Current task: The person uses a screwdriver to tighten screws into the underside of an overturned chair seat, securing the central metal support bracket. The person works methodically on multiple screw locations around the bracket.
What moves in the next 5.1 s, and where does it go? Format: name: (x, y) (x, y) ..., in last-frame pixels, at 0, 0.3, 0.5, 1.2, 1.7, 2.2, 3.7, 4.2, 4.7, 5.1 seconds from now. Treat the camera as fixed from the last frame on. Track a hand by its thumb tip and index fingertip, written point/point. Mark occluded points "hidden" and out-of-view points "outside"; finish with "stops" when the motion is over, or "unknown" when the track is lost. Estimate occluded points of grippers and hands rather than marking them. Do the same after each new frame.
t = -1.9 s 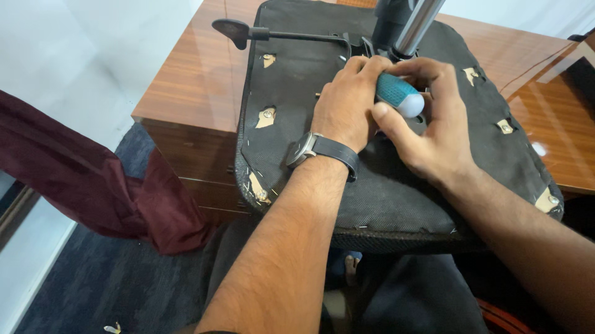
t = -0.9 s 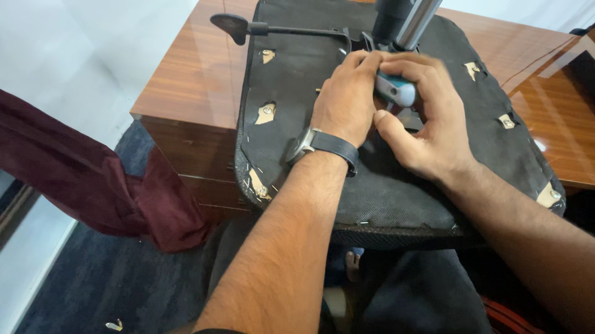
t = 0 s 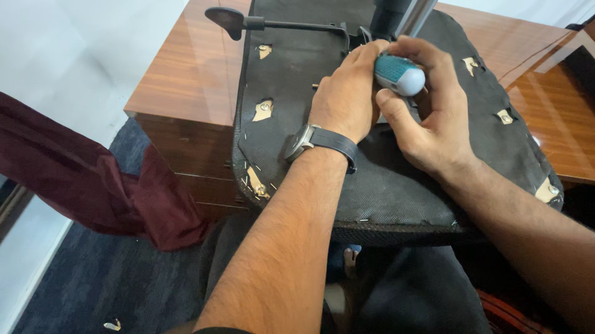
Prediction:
teal and grey screwdriver: (394, 72) (406, 60) (406, 59) (408, 60) (406, 56) (407, 53) (409, 55) (413, 55) (406, 47) (404, 56)
left hand: (381, 89)/(384, 40) (390, 77)/(387, 35) (387, 79)/(389, 37) (393, 76)/(394, 41) (387, 78)/(384, 39) (396, 75)/(381, 29) (404, 78)/(377, 36) (403, 79)/(398, 34) (405, 68)/(389, 28) (416, 79)/(381, 26)
right hand: (390, 103)/(409, 55) (402, 76)/(423, 42) (406, 86)/(428, 43) (403, 76)/(426, 43) (405, 75)/(429, 40) (413, 73)/(434, 39) (411, 74)/(437, 41) (417, 70)/(440, 39) (421, 74)/(443, 37) (417, 70)/(440, 42)

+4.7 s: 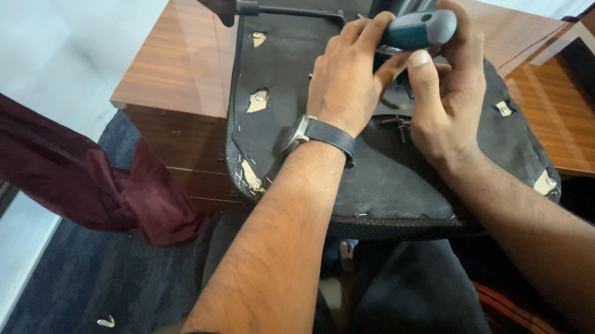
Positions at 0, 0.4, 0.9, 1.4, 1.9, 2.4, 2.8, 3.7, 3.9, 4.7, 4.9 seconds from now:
teal and grey screwdriver: (407, 32) (405, 42) (418, 36) (414, 42) (411, 40) (407, 42) (405, 46) (412, 32) (415, 32) (416, 30) (412, 39)
left hand: (406, 56)/(389, 13) (417, 68)/(381, 11) (417, 63)/(393, 16) (405, 68)/(398, 19) (409, 70)/(395, 15) (401, 67)/(390, 21) (398, 73)/(401, 12) (412, 58)/(396, 12) (412, 59)/(398, 13) (412, 58)/(397, 13) (405, 66)/(400, 21)
right hand: (423, 61)/(447, 22) (419, 57)/(442, 27) (433, 46)/(451, 22) (423, 53)/(432, 33) (420, 57)/(444, 24) (418, 64)/(437, 30) (411, 67)/(429, 28) (422, 54)/(446, 19) (426, 54)/(449, 18) (423, 49)/(452, 15) (416, 53)/(444, 25)

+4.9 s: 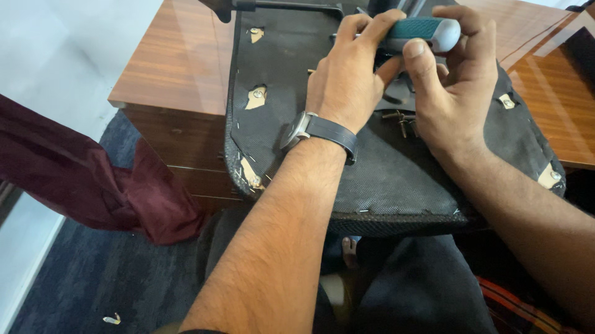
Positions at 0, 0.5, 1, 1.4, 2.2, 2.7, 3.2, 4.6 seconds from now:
left hand: (403, 62)/(398, 15) (400, 54)/(372, 18) (411, 55)/(387, 9) (416, 61)/(383, 8) (411, 57)/(393, 7) (420, 62)/(393, 15) (415, 58)/(389, 13) (413, 63)/(391, 13)
right hand: (413, 48)/(442, 20) (422, 49)/(448, 18) (418, 53)/(451, 19) (416, 50)/(446, 16) (431, 46)/(455, 14) (436, 45)/(459, 13) (432, 49)/(452, 19) (418, 50)/(438, 23)

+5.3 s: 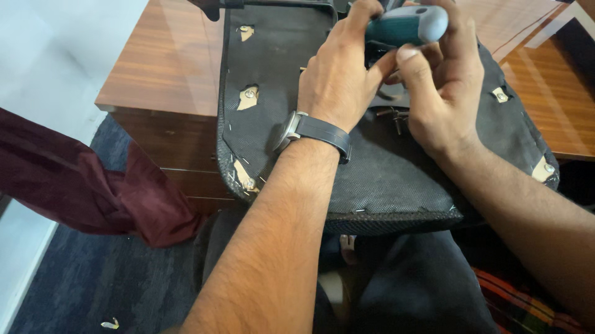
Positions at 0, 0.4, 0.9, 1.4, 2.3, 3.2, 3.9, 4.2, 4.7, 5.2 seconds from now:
teal and grey screwdriver: (398, 27) (413, 22) (408, 25) (407, 28) (414, 21) (415, 28) (409, 22) (407, 21) (408, 28) (408, 28)
left hand: (400, 51)/(376, 12) (406, 52)/outside (404, 52)/(379, 12) (410, 62)/(386, 9) (410, 50)/(392, 10) (413, 48)/(383, 12) (411, 49)/(391, 6) (408, 45)/outside (407, 61)/(393, 6) (405, 54)/(386, 10)
right hand: (410, 54)/(432, 10) (423, 45)/(434, 14) (421, 49)/(428, 22) (422, 39)/(441, 25) (436, 32)/(448, 18) (442, 35)/(442, 34) (425, 47)/(446, 3) (420, 41)/(446, 5) (420, 44)/(447, 8) (424, 43)/(433, 17)

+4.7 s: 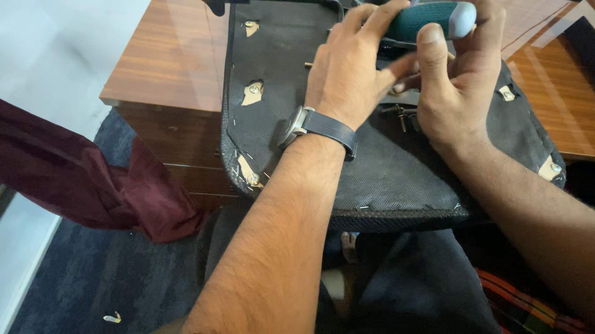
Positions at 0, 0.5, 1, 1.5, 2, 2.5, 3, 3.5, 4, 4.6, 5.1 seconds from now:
teal and grey screwdriver: (418, 21) (418, 21) (417, 23) (410, 28) (408, 26) (416, 15) (423, 11) (418, 15) (416, 18) (415, 21) (404, 35)
left hand: (416, 56)/outside (414, 49)/(396, 3) (406, 53)/(401, 2) (407, 57)/(387, 8) (407, 52)/(382, 7) (412, 44)/outside (413, 43)/outside (409, 44)/outside (416, 45)/(394, 0) (405, 51)/(397, 0) (396, 60)/(388, 12)
right hand: (431, 37)/(459, 0) (435, 36)/(445, 10) (433, 42)/(449, 10) (426, 38)/(436, 12) (426, 40)/(447, 12) (436, 37)/(456, 3) (441, 38)/outside (427, 41)/outside (430, 35)/(454, 7) (429, 46)/outside (410, 63)/(431, 17)

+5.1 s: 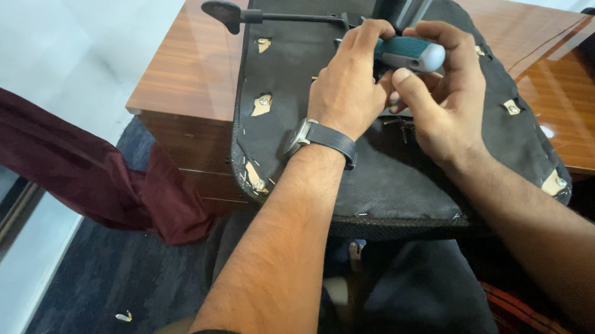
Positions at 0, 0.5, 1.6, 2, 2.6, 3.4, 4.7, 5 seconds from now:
teal and grey screwdriver: (402, 52) (400, 60) (406, 47) (395, 48) (396, 50) (399, 44) (406, 38) (411, 40)
left hand: (396, 75)/(386, 31) (389, 79)/(382, 26) (406, 70)/(386, 16) (395, 69)/(381, 23) (397, 72)/(381, 20) (399, 67)/(384, 20) (415, 65)/(393, 22) (423, 68)/(391, 22)
right hand: (407, 79)/(426, 36) (403, 78)/(413, 40) (409, 60)/(427, 31) (404, 78)/(418, 43) (396, 67)/(416, 40) (402, 66)/(425, 36) (418, 58)/(435, 23) (430, 55)/(444, 18)

